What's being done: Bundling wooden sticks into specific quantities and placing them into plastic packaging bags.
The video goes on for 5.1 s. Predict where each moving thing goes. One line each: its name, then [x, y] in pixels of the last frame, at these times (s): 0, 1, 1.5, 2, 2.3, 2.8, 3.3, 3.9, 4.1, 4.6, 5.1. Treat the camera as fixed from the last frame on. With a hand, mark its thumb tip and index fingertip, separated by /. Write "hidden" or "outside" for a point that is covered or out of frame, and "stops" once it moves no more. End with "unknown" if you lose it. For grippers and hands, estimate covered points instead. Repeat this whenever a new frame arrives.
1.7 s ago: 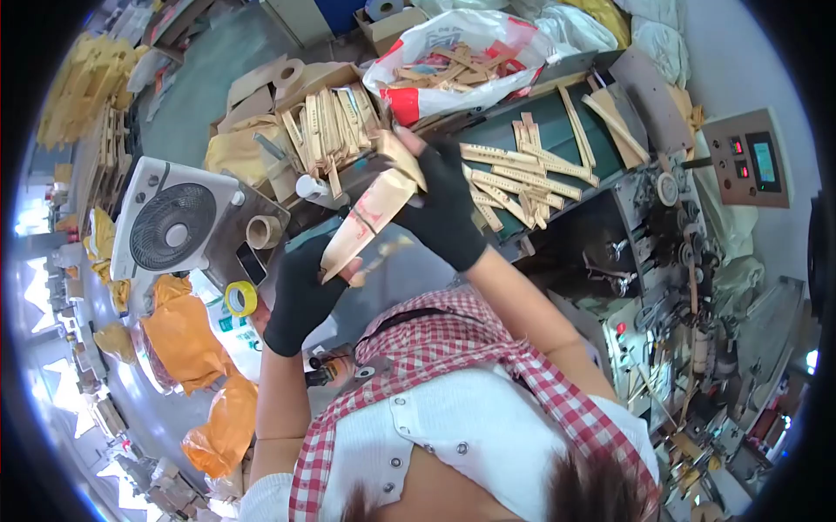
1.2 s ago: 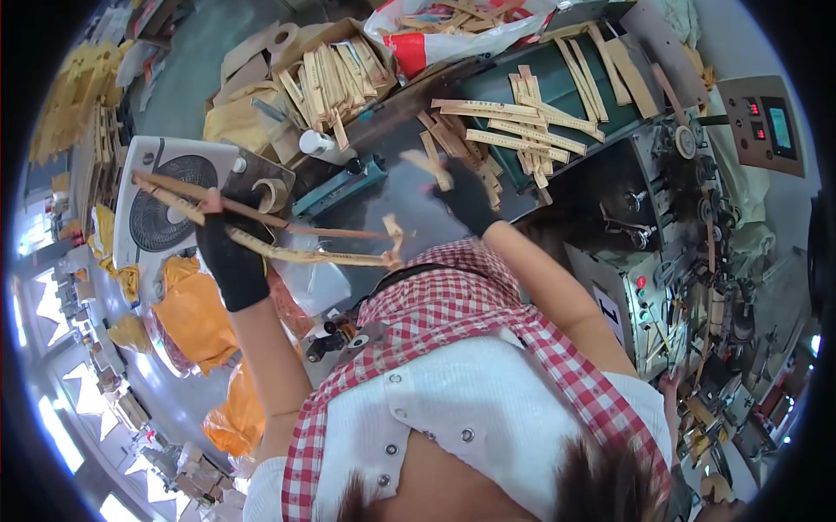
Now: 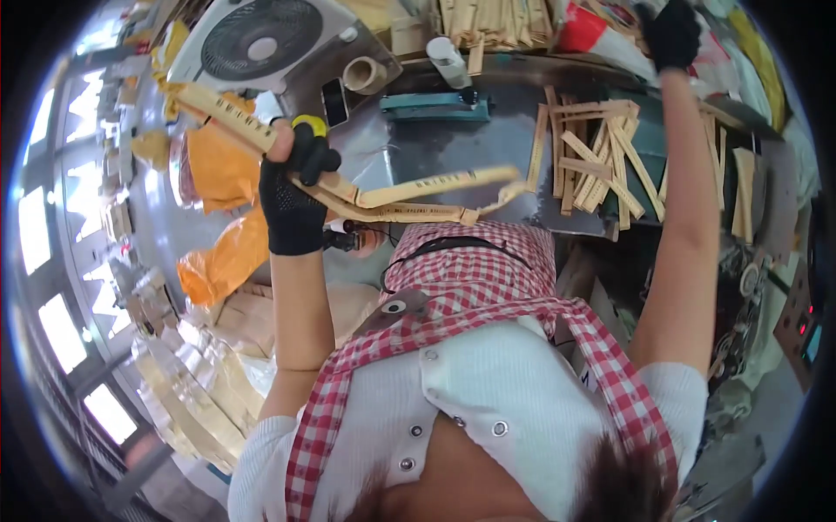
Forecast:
long printed kraft paper strip: [333, 189] [406, 146] [395, 100] [470, 172] [431, 91] [504, 180] [553, 214] [624, 126] [641, 164] [579, 179] [637, 53]
left hand: [286, 126]/[286, 137] [403, 131]/[410, 145] [397, 87]/[398, 70] [482, 174]/[488, 160] [453, 117]/[449, 112] [503, 232]/[504, 226] [536, 237]/[528, 237] [641, 85]/[643, 101] [653, 113]/[660, 133] [616, 177]/[614, 185] [582, 118]/[580, 110]
right hand: [654, 18]/[661, 3] [455, 123]/[452, 136] [461, 189]/[457, 206] [501, 168]/[479, 165] [469, 176]/[464, 188] [537, 171]/[533, 170] [701, 310]/[698, 297] [656, 273]/[654, 262] [607, 194]/[633, 174] [586, 154]/[563, 149] [635, 109]/[648, 74]

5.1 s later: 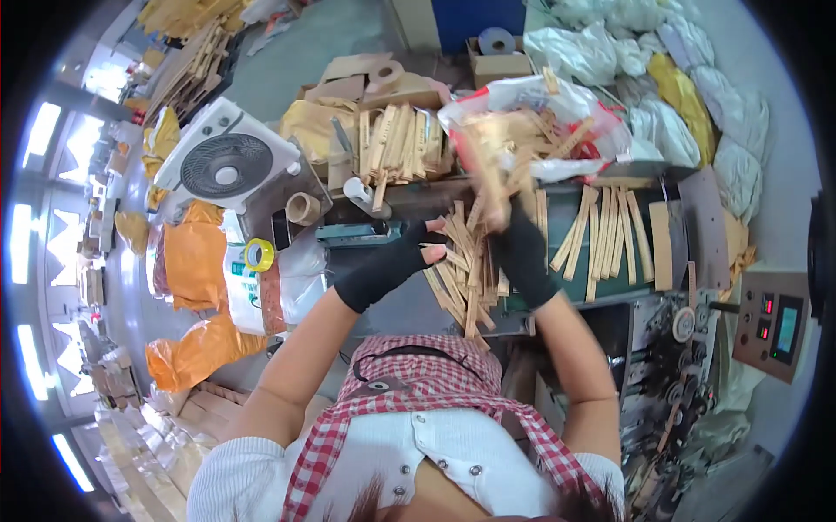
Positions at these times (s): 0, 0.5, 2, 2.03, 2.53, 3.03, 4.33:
bundle of paper-sleeved wooden sticks: [468, 268] [457, 268] [432, 299] [428, 303] [420, 304] [422, 301] [464, 279]
single paper-sleeved wooden stick: hidden hidden [419, 362] [419, 362] [417, 363] [351, 346] hidden
left hand: [432, 246]/[440, 237] [394, 332]/[389, 314] [433, 295]/[431, 277] [428, 297]/[428, 279] [383, 361]/[383, 357] [319, 356]/[317, 357] [458, 236]/[456, 212]
right hand: [494, 222]/[503, 186] [460, 294]/[464, 285] [431, 304]/[451, 303] [428, 308]/[448, 306] [440, 297]/[452, 290] [462, 311]/[473, 305] [556, 251]/[561, 240]

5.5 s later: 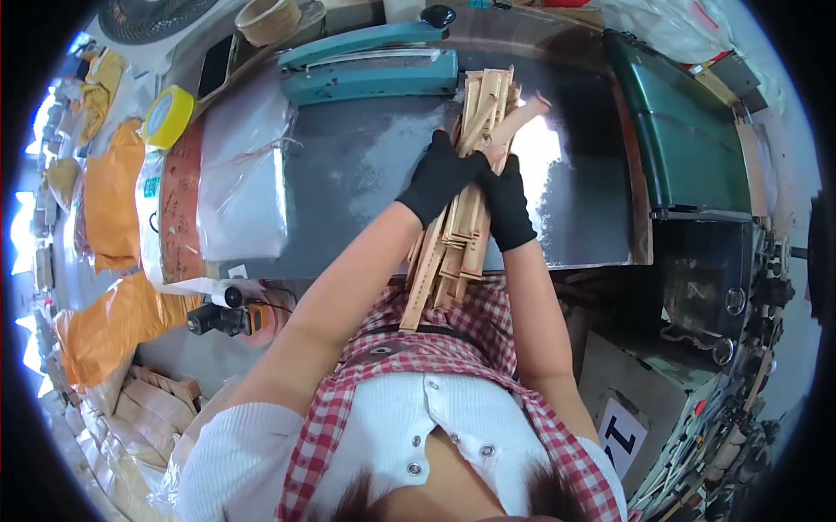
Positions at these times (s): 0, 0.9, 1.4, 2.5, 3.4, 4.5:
bundle of paper-sleeved wooden sticks: [465, 189] [374, 202] [373, 201] [374, 204] [394, 183] [353, 174]
small handful of paper-sleeved sticks: hidden hidden outside [453, 78] hidden hidden
left hand: [491, 150]/[453, 141] [354, 190]/[298, 167] [337, 198]/[296, 176] [339, 192]/[306, 173] [391, 191]/[376, 157] [328, 227]/[328, 118]
right hand: [475, 161]/[485, 156] [383, 199]/[401, 184] outside [465, 154]/[461, 133] [392, 204]/[393, 159] [358, 265]/[355, 101]

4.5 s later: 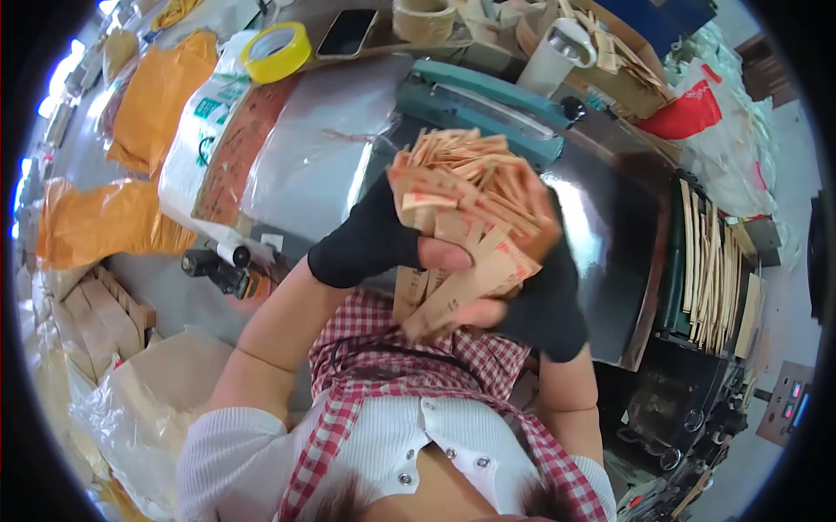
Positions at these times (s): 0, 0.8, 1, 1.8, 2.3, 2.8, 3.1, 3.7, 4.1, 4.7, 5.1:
bundle of paper-sleeved wooden sticks: [468, 215] [445, 309] [455, 304] [448, 302] [430, 297] [422, 291] [386, 277] [406, 283] [427, 296] [434, 264] [420, 284]
clear plastic bag: hidden [307, 165] [307, 165] [308, 168] [309, 166] [307, 174] [301, 178] [328, 179] [427, 192] [434, 228] [420, 282]
left hand: [461, 263]/[482, 160] [459, 271]/[471, 233] [317, 169]/[310, 156] [316, 195]/[310, 187] [304, 203]/[298, 177] [295, 177]/[294, 179] [350, 186]/[356, 191] [326, 175]/[323, 183] [481, 250]/[475, 240] [401, 285]/[402, 267] [379, 355]/[367, 344]
right hand: [456, 301]/[516, 162] [491, 247]/[463, 219] [501, 242]/[476, 220] [492, 231]/[468, 214] [470, 223]/[447, 212] [461, 218]/[439, 206] [401, 211]/[379, 206] [432, 210]/[415, 208] [456, 218]/[445, 193] [469, 292]/[476, 283] [468, 375]/[473, 369]

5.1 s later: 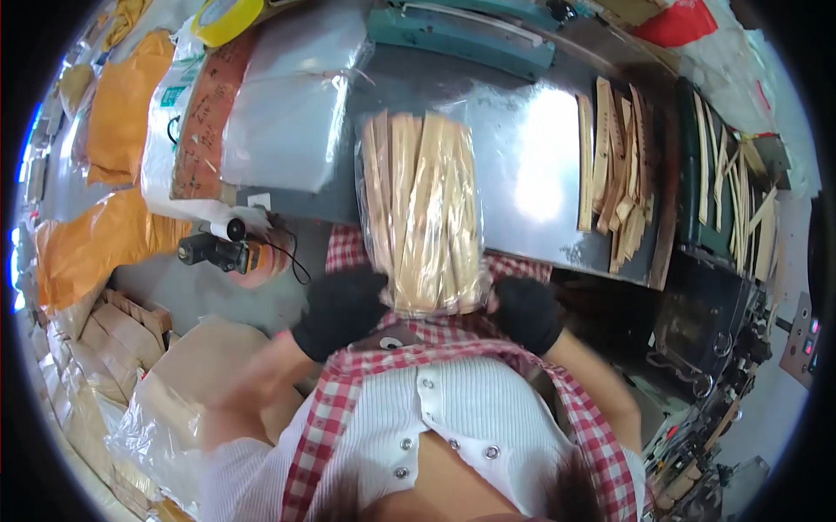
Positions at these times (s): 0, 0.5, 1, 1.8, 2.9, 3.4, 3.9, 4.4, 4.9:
bundle of paper-sleeved wooden sticks: [422, 211] [504, 86] [415, 224] [448, 110] [405, 124] stops
clear plastic bag: [422, 209] [512, 77] [367, 265] [447, 104] [406, 117] stops
clear plastic bag: hidden hidden hidden [295, 117] [295, 117] [302, 133] [288, 129] [309, 114] [293, 116]
left hand: [391, 298]/[376, 288] outside/[401, 9] [379, 215]/[389, 182] [456, 64]/[449, 41] [381, 175]/[355, 131] [290, 200]/[283, 189] [263, 149]/[255, 151] [258, 100]/[261, 107] [450, 155]/[452, 117]
right hand: [490, 306]/[495, 299] [667, 60]/[687, 21] [432, 288]/[455, 269] [545, 24]/[551, 17] [418, 170]/[448, 133] [305, 114]/[312, 112] [328, 57]/[326, 65] [342, 48]/[346, 44] [732, 168]/[747, 183]

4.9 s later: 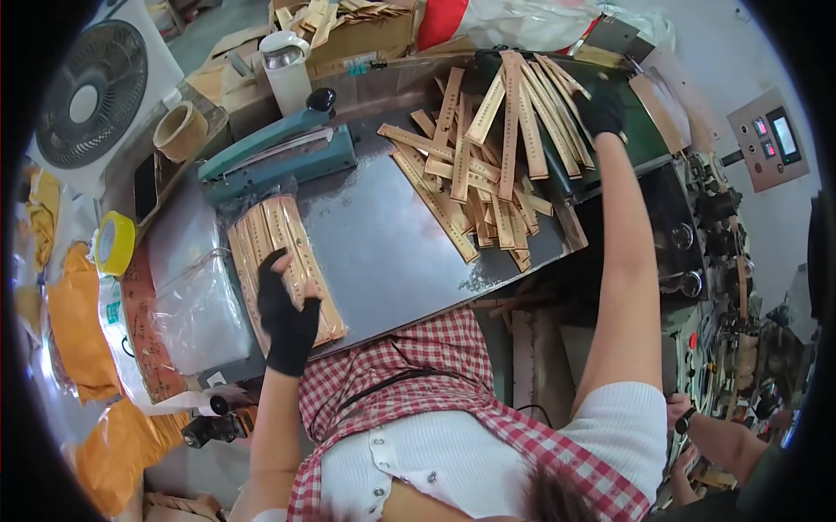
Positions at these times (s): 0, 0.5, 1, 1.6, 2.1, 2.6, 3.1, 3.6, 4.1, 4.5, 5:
bundle of paper-sleeved wooden sticks: [473, 170] [438, 177] [412, 256] [380, 281] [360, 281] [366, 281] [359, 267] [369, 271] [378, 285] [395, 165] [353, 200]
left hand: [309, 284]/[289, 257] [442, 165]/[402, 157] [400, 251]/[391, 236] [352, 282]/[358, 265] [373, 244]/[324, 217] [365, 237]/[305, 214] [366, 233]/[314, 213] [350, 240]/[311, 227] [352, 261]/[349, 245] [390, 272]/[286, 177] [373, 252]/[301, 168]
right hand: [573, 86]/[598, 83] [462, 149]/[485, 139] [432, 279]/[425, 244] [399, 274]/[399, 249] [348, 288]/[378, 249] [404, 385]/[416, 363] [522, 378]/[518, 370] [444, 283]/[454, 251] [382, 273]/[380, 239] [390, 268]/[385, 209] [352, 267]/[364, 176]

